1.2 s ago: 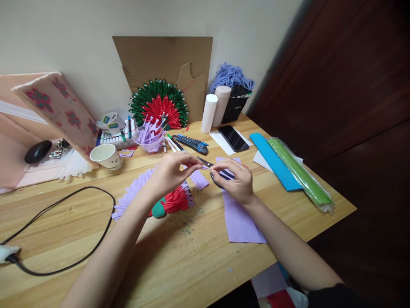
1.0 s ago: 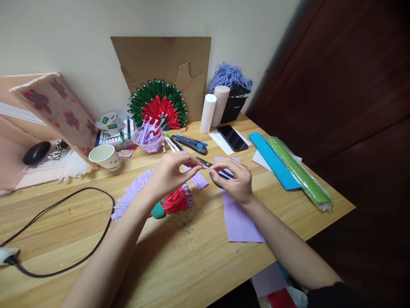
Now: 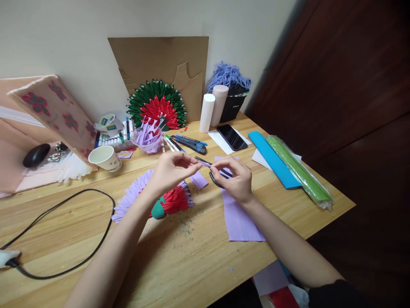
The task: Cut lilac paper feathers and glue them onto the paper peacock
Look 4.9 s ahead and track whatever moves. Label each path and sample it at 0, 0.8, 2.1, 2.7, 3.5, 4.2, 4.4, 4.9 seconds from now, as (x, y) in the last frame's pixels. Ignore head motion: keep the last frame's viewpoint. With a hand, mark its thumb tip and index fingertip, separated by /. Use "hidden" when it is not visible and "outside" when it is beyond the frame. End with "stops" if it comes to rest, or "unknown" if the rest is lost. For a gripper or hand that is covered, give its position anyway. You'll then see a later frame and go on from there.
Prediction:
small lilac paper feather: (205, 164) (204, 167) (207, 167) (195, 157) (191, 155) (193, 157) (193, 156) (190, 154)
black scissors: (218, 170) (218, 170) (218, 170) (213, 170) (201, 182) stops
left hand: (201, 167)/(198, 165) (205, 167)/(200, 169) (207, 167)/(205, 174) (198, 156)/(196, 162) (196, 155)/(195, 164) (197, 157)/(197, 165) (196, 156)/(195, 163) (191, 153)/(190, 161)
right hand: (213, 169)/(213, 169) (209, 172)/(208, 169) (209, 166)/(211, 162) (222, 178)/(220, 172) (207, 177)/(187, 189) (201, 182)/(194, 193) (198, 182)/(193, 190) (194, 185)/(194, 191)

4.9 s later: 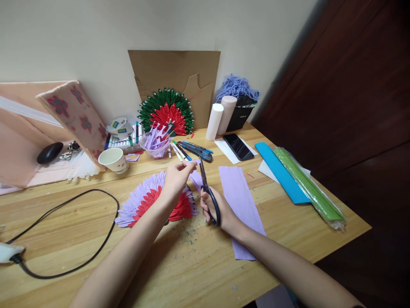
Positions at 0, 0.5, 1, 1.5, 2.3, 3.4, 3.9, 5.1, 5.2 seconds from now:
small lilac paper feather: (197, 162) (197, 165) (208, 176) (212, 175) (214, 174) stops
black scissors: (207, 192) (231, 177) stops
left hand: (198, 161)/(197, 168) (202, 165)/(199, 165) (215, 177)/(211, 172) (210, 170)/(205, 164) (215, 177)/(214, 174) (215, 178)/(215, 175) (216, 176)/(216, 172) (213, 178)/(213, 176) (213, 178)/(213, 176)
right hand: (199, 193)/(199, 199) (229, 179)/(236, 184) (216, 176)/(216, 173) (216, 176)/(218, 173) (217, 177)/(217, 173) (218, 177)/(218, 175) stops

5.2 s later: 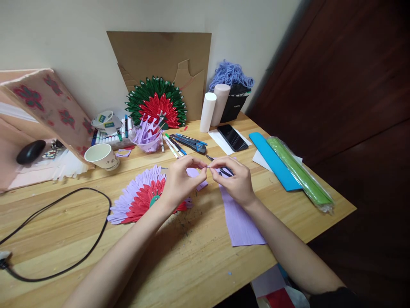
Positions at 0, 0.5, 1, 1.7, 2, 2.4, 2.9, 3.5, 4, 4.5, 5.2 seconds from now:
left hand: (206, 170)/(206, 167) (205, 169)/(204, 167) (202, 170)/(203, 168) (202, 170)/(200, 169) (204, 169)/(204, 173) (206, 171)/(205, 172) (204, 173)/(206, 174) (197, 168)/(199, 168) (204, 169)/(205, 162) (203, 168)/(204, 167) (200, 168)/(200, 167)

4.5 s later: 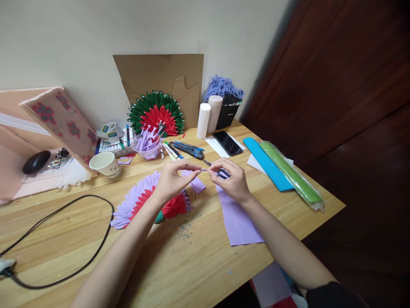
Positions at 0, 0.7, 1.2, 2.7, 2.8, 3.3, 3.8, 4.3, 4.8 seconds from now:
small lilac paper feather: (204, 170) (203, 171) (204, 167) outside outside outside outside outside outside
white hot glue gun: (4, 265) (4, 265) (4, 265) hidden outside outside outside outside outside
left hand: (200, 171)/(201, 170) (198, 172)/(198, 170) (190, 168)/(194, 161) outside outside outside outside outside outside

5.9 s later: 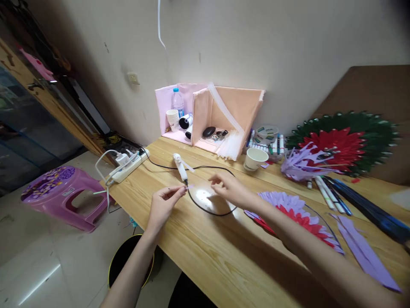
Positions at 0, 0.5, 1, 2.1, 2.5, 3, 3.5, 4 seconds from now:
small lilac paper feather: (185, 187) (318, 236) (354, 234) (337, 214) (324, 213) (316, 212) stops
left hand: (187, 191)/(186, 188) (318, 227)/(329, 218) (355, 221)/(358, 206) (320, 218)/(316, 214) stops
right hand: (211, 187)/(208, 182) (321, 232)/(317, 230) (363, 238)/(356, 228) (342, 212)/(340, 208) (334, 210)/(334, 209) (321, 214)/(319, 213) (321, 215)/(317, 210) (321, 215)/(315, 212)

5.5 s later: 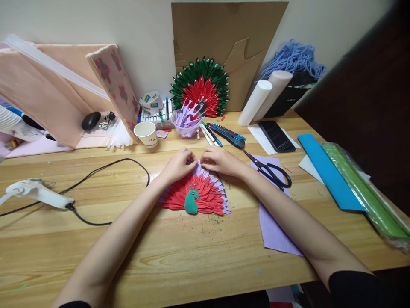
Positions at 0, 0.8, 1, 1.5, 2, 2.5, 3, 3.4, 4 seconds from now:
left hand: (197, 162)/(196, 163) (191, 157)/(189, 158) (188, 154)/(187, 156) (188, 154)/(187, 156) (186, 155)/(186, 157) (186, 158)/(186, 159) (192, 164)/(191, 160) (194, 171)/(194, 162) (194, 171)/(193, 162)

